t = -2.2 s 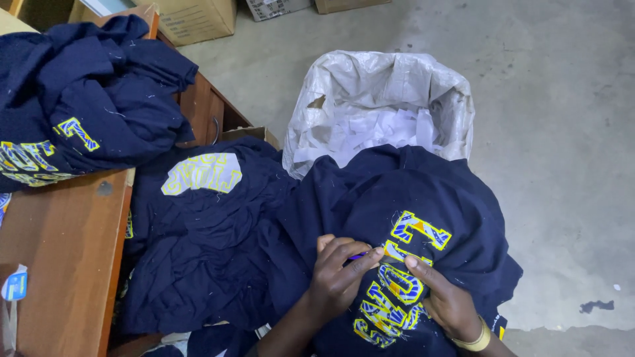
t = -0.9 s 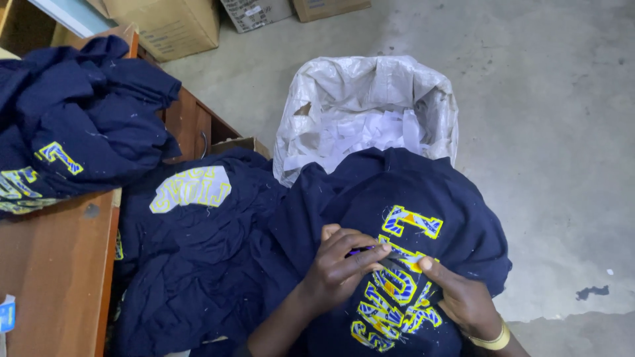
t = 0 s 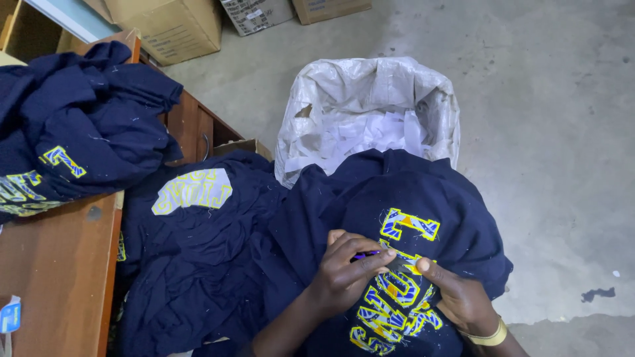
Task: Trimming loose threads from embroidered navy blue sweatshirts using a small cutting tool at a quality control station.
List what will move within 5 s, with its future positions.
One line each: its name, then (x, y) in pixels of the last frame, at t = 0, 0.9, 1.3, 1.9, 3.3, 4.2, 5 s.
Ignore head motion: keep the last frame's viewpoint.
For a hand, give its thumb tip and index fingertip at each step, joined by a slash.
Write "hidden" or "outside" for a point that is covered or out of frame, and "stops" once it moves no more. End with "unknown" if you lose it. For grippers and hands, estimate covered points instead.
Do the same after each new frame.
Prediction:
purple thread snips: (377, 254) (378, 254) (375, 253) (376, 292) (381, 275) (365, 265) (375, 269)
left hand: (386, 264)/(393, 255) (386, 259)/(392, 251) (383, 259)/(391, 251) (386, 295)/(387, 279) (390, 284)/(398, 277) (379, 277)/(383, 266) (380, 271)/(391, 271)
right hand: (419, 260)/(398, 253) (423, 254)/(398, 243) (424, 251)/(397, 241) (392, 290)/(382, 270) (426, 294)/(414, 257) (450, 301)/(430, 279) (455, 300)/(445, 286)

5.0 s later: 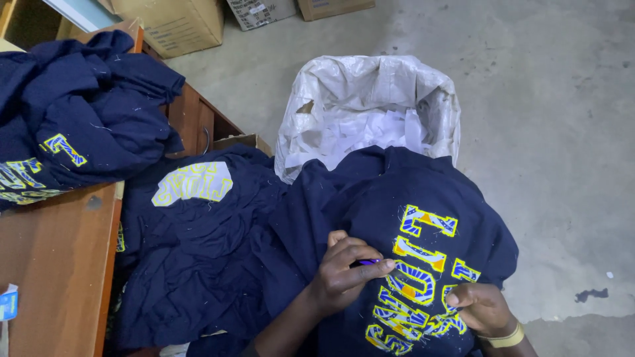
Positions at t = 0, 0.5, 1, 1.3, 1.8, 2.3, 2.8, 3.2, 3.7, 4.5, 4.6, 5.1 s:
purple thread snips: (376, 262) (378, 261) (376, 262) (374, 264) (386, 303) (385, 302) (388, 311) (395, 315) (382, 305) (361, 241) (369, 248) (369, 249)
left hand: (381, 264)/(392, 264) (384, 267)/(393, 262) (386, 275)/(393, 266) (387, 279)/(391, 263) (403, 318)/(402, 299) (399, 310)/(397, 294) (410, 327)/(404, 306) (410, 321)/(409, 304) (395, 310)/(394, 288) (370, 248)/(375, 239) (377, 256)/(383, 249) (378, 258)/(384, 246)
right hand: (452, 295)/(443, 282) (454, 297)/(448, 294) (450, 290)/(417, 252) (440, 279)/(418, 256) (437, 283)/(420, 252) (437, 285)/(423, 253) (437, 285)/(422, 256) (440, 291)/(424, 257) (473, 286)/(464, 264) (437, 273)/(427, 257) (438, 278)/(429, 261) (439, 269)/(424, 256)

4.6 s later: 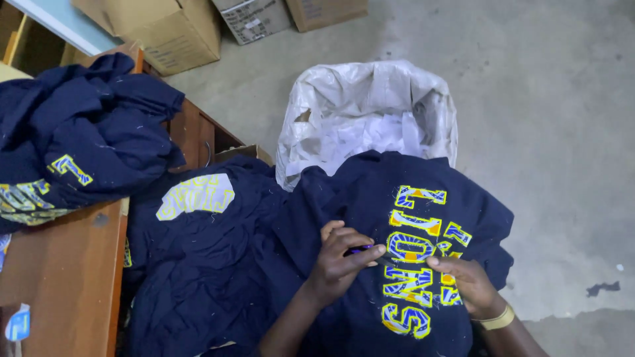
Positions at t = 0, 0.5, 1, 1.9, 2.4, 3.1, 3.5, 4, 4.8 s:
purple thread snips: (367, 249) (366, 250) (368, 249) (365, 243) (369, 274) (374, 283) stops
left hand: (375, 257)/(380, 249) (376, 258)/(381, 246) (380, 258)/(383, 248) (375, 251)/(382, 249) (380, 283)/(383, 270) (382, 287)/(387, 279) (380, 287)/(389, 279) (387, 292)/(389, 279) (387, 288)/(389, 277)
right hand: (440, 277)/(430, 260) (439, 268)/(423, 255) (436, 260)/(418, 244) (436, 262)/(415, 241) (447, 277)/(433, 263) (449, 279)/(436, 265) (452, 290)/(440, 274) (451, 291)/(440, 274) (451, 283)/(436, 271)

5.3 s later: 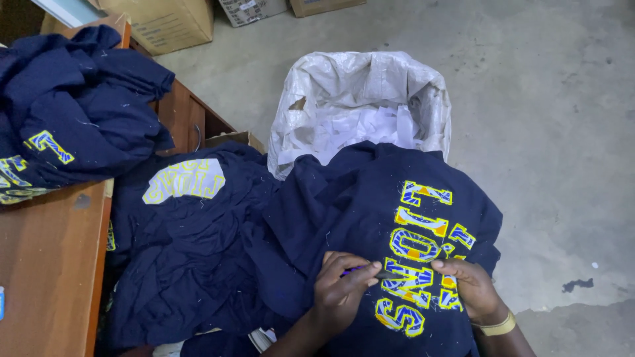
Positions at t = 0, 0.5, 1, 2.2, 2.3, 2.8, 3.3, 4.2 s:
navy shirt with ISK LIONS lettering: (379, 234) (378, 235) (379, 234) (381, 238) (382, 238) (382, 240) (380, 240) (386, 250)
purple thread snips: (364, 270) (365, 283) (368, 279) (388, 303) (389, 301) (386, 296) (390, 300) (421, 350)
left hand: (377, 275)/(379, 265) (375, 282)/(380, 275) (379, 284)/(375, 265) (401, 310)/(405, 293) (402, 309)/(410, 292) (395, 304)/(405, 290) (400, 302)/(407, 288) (428, 354)/(417, 328)
right hand: (440, 257)/(421, 244) (438, 258)/(418, 244) (433, 297)/(416, 262) (439, 277)/(430, 247) (438, 278)/(429, 246) (437, 277)/(429, 247) (438, 275)/(435, 246) (449, 292)/(439, 256)

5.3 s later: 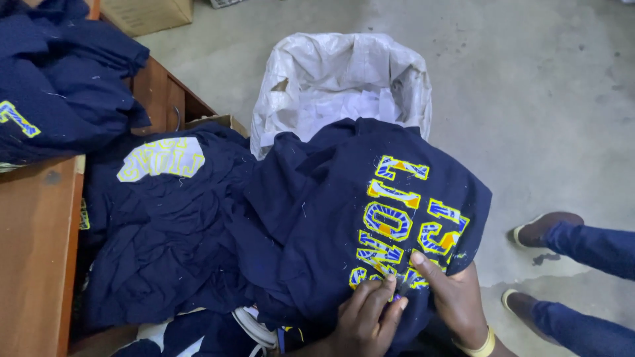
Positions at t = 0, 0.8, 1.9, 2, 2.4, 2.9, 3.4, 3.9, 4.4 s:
purple thread snips: (396, 296) (384, 300) (360, 255) (367, 261) (345, 271) (358, 261) (360, 253) (364, 273) (347, 292)
left hand: (404, 300)/(392, 282) (394, 299)/(378, 283) (365, 264)/(362, 245) (372, 263)/(372, 249) (360, 281)/(361, 265) (363, 267)/(371, 259) (363, 259)/(369, 252) (367, 278)/(368, 260) (359, 298)/(360, 282)
right hand: (412, 254)/(413, 228) (418, 248)/(414, 224) (403, 303)/(399, 259) (404, 293)/(402, 258) (411, 263)/(397, 237) (417, 265)/(405, 238) (415, 261)/(407, 233) (406, 296)/(391, 263) (426, 284)/(418, 261)

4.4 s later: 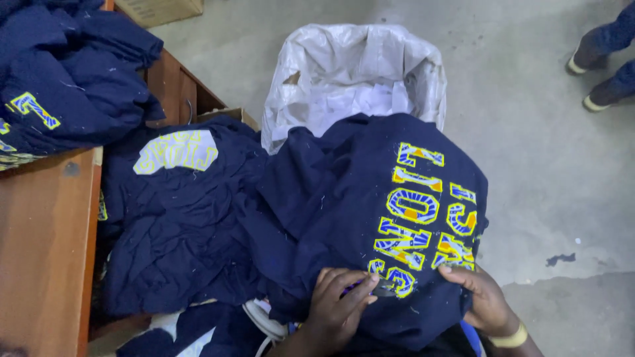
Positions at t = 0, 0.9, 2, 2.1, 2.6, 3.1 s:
purple thread snips: (363, 288) (368, 286) (371, 276) (373, 278) (372, 278) (394, 314)
left hand: (375, 294)/(377, 278) (380, 296)/(386, 283) (374, 281)/(387, 277) (375, 280)/(388, 277) (375, 279)/(387, 276) (403, 318)/(395, 293)
right hand: (442, 281)/(435, 258) (442, 270)/(424, 247) (439, 271)/(422, 248) (439, 271)/(422, 248) (440, 267)/(425, 245) (437, 285)/(420, 252)

